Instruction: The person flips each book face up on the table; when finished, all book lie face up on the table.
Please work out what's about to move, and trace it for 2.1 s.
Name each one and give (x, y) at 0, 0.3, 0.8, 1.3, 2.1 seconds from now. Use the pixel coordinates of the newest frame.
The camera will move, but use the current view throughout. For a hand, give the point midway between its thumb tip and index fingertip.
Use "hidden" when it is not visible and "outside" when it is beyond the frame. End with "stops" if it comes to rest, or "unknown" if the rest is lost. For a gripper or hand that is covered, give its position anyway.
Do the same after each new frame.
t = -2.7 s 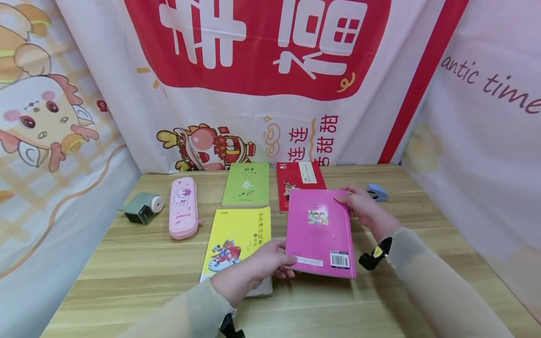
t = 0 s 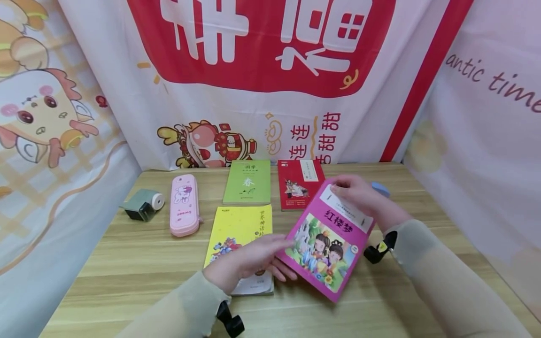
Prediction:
pink illustrated book: (327, 240) (324, 246) (318, 240) (310, 230) hidden
left hand: (294, 241) (295, 250) (289, 244) (283, 237) unknown
right hand: (323, 185) (318, 191) (325, 197) (334, 202) unknown

